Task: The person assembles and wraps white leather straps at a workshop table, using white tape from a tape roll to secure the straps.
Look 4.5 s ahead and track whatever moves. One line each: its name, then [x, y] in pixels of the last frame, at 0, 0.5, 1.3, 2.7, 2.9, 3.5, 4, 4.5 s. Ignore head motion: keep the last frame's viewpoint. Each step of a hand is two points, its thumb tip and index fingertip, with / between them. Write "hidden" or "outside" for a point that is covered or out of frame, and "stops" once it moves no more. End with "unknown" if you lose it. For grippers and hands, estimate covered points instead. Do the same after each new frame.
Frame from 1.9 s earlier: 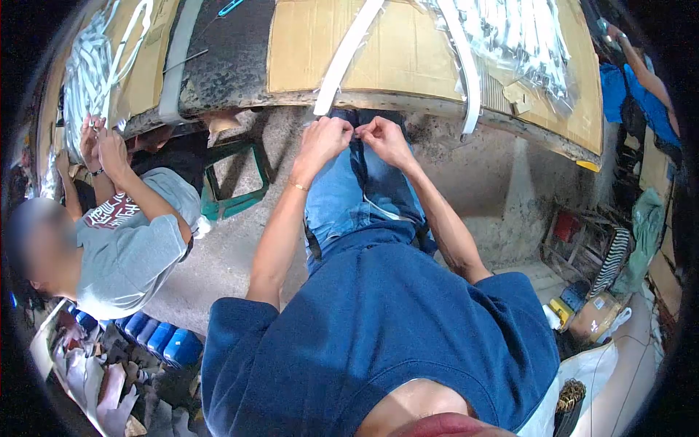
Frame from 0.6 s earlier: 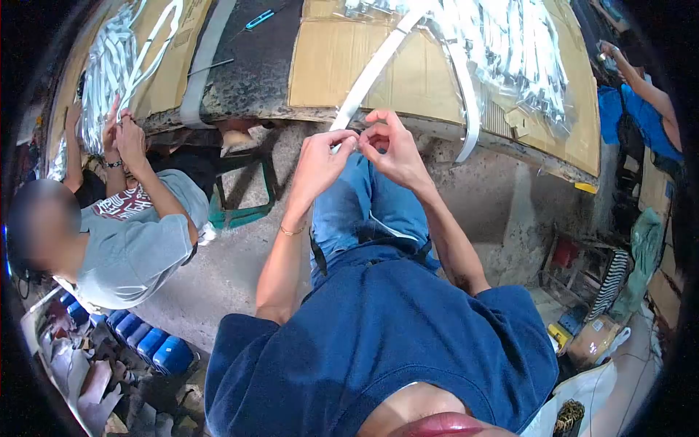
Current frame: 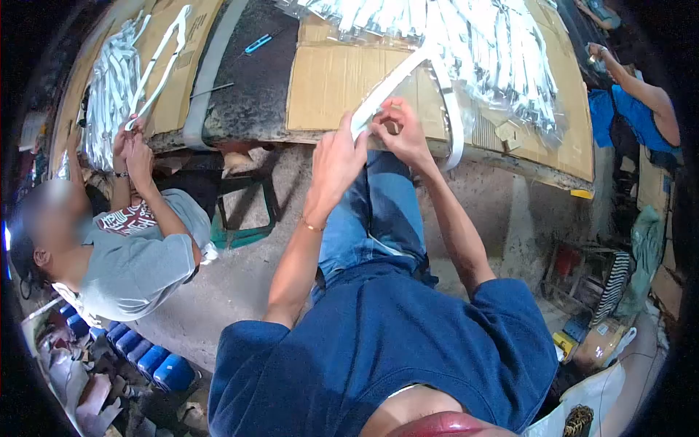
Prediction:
white Y-shaped strap in clear plastic wrap: [428, 50] [428, 50] [428, 50] [456, 126] [456, 140] [443, 169] [480, 224] hidden
white tape roll: [358, 122] hidden hidden [273, 73] stops
left hand: [364, 133]/[354, 128] [352, 73]/[333, 75] [307, 65]/[286, 64] [400, 116]/[396, 97] [397, 159]/[398, 151] [410, 183]/[405, 174] [422, 116]/[415, 127] [491, 206]/[469, 162]
right hand: [372, 126]/[381, 106] [358, 69]/[367, 53] [333, 65]/[343, 51] [442, 101]/[461, 101] [434, 111]/[451, 110] [440, 137]/[458, 149] [580, 144]/[575, 134] [515, 228]/[582, 133]

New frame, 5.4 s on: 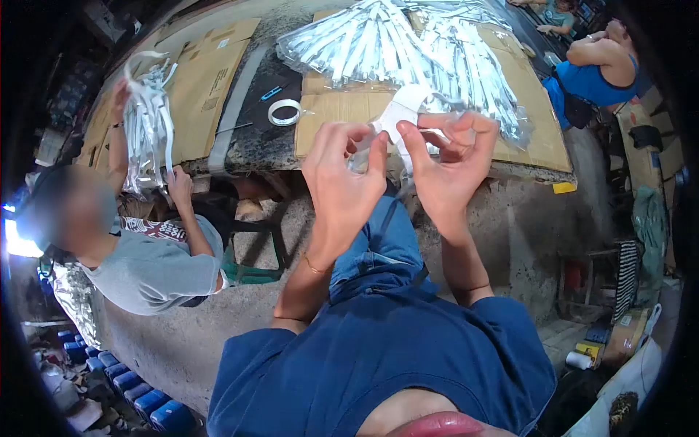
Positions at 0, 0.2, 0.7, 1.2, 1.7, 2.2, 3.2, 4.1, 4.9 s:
white Y-shaped strap in clear plastic wrap: [398, 118] [391, 116] [395, 112] [395, 122] [392, 127] [391, 133] [406, 81] [411, 72] [395, 71]
left hand: [383, 137]/[369, 138] [377, 133]/[368, 128] [381, 128]/[371, 126] [371, 123]/[367, 114] [384, 126]/[383, 116] [381, 129]/[387, 97] [396, 85]/[390, 49] [403, 52]/[400, 25] [400, 50]/[394, 28]
right hand: [403, 128]/[448, 120] [391, 130]/[433, 125] [395, 122]/[431, 117] [400, 116]/[433, 106] [398, 114]/[427, 100] [404, 101]/[423, 94] [409, 83]/[434, 71] [417, 55]/[449, 34] [406, 72]/[450, 76]

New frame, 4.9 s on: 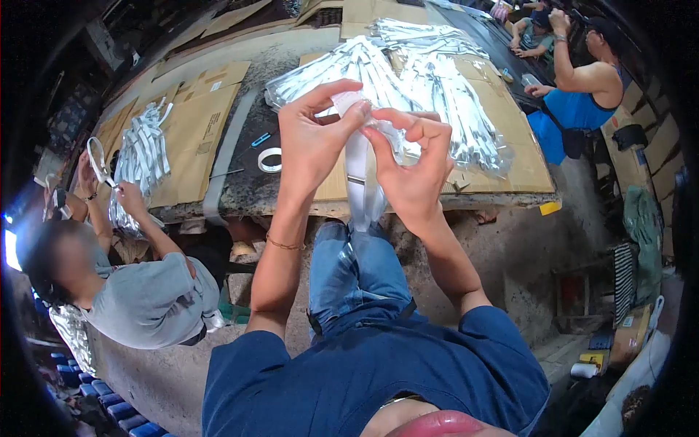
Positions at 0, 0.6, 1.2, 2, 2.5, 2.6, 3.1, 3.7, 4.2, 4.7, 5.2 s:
white Y-shaped strap in clear plastic wrap: [360, 129] [351, 127] [355, 123] [348, 69] [344, 43] [344, 44] [345, 57] [361, 94] [362, 90] [359, 86] [352, 90]
left hand: [364, 108]/[359, 86] [349, 107]/[344, 86] [345, 117]/[344, 89] [345, 58]/[355, 28] [339, 31]/outside [337, 35]/[358, 7] [340, 44]/[377, 24] [337, 89]/[372, 67] [347, 87]/[378, 73] [343, 84]/[362, 76] [345, 86]/[366, 76]
right hand: [370, 129]/[407, 129] [364, 128]/[384, 120] [366, 112]/[401, 99] [367, 57]/[401, 46] [358, 35]/[404, 15] [365, 36]/[410, 18] [349, 60]/[396, 38] [371, 89]/[411, 57] [371, 89]/[408, 49] [375, 86]/[406, 59] [360, 91]/[399, 63]

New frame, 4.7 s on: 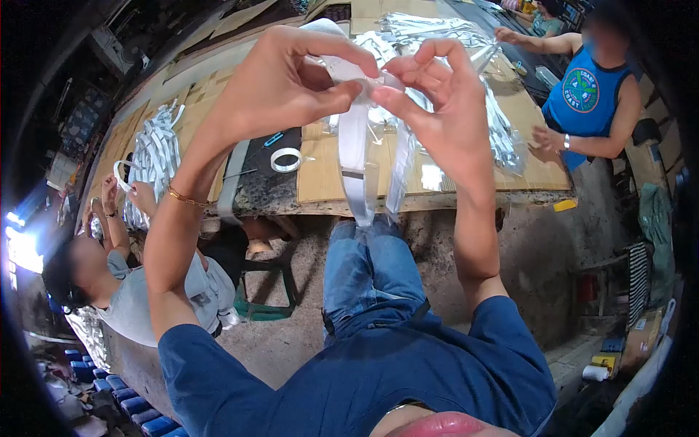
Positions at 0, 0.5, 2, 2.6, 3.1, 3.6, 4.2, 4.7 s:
white Y-shaped strap in clear plastic wrap: [360, 93] [353, 96] [335, 94] [330, 89] [330, 91] [339, 100] [353, 96] [356, 92]
left hand: [343, 91]/[363, 81] [345, 93]/[367, 82] [322, 82]/[343, 75] [323, 78]/[338, 74] [319, 84]/[331, 79] [326, 107]/[345, 85] [341, 101]/[338, 58] [351, 101]/[348, 98]
right hand: [376, 92]/[409, 61] [361, 98]/[402, 65] [349, 123]/[346, 114] [346, 87]/[353, 82] [349, 84]/[359, 75] [345, 104]/[350, 102] [357, 99]/[368, 99] [356, 91]/[352, 87]

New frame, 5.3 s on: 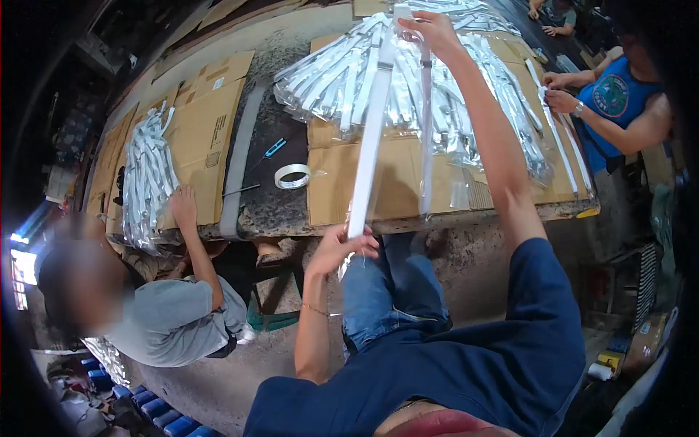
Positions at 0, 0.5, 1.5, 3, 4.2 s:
white Y-shaped strap in clear plastic wrap: [400, 49] [368, 81] [365, 174] stops
white tape roll: [292, 176] [292, 176] [349, 306] [339, 262] [284, 179]
left hand: [367, 239]/[369, 232] [352, 250]/[356, 252] [361, 313]/[356, 306] [371, 251]/[365, 250] [321, 180]/[312, 179]
right hand: [400, 20]/[404, 19] [375, 74]/[383, 62] [377, 305]/[379, 301] [395, 244]/[395, 247] [327, 175]/[338, 151]

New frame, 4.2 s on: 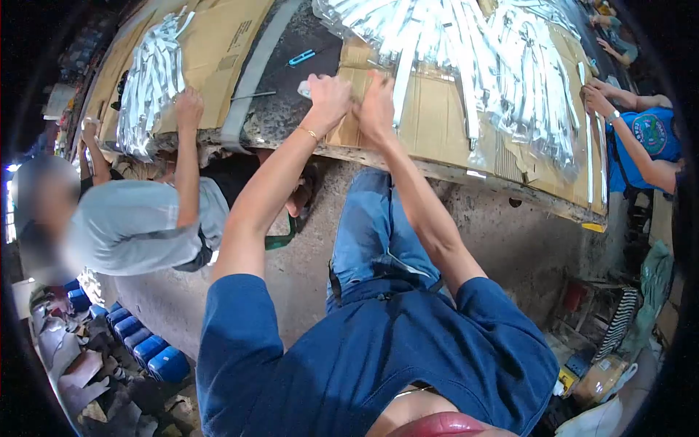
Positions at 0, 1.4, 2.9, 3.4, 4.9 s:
white Y-shaped strap in clear plastic wrap: [408, 49] [405, 74] [404, 67] [405, 60] [407, 48]
left hand: [347, 98]/[337, 96] [395, 100]/[400, 97] [394, 118]/[402, 110] [393, 117]/[402, 109] [304, 80]/[301, 67]
right hand: [357, 94]/[376, 72] [431, 106]/[434, 86] [401, 78]/[399, 74] [401, 80]/[400, 78] [310, 88]/[309, 77]

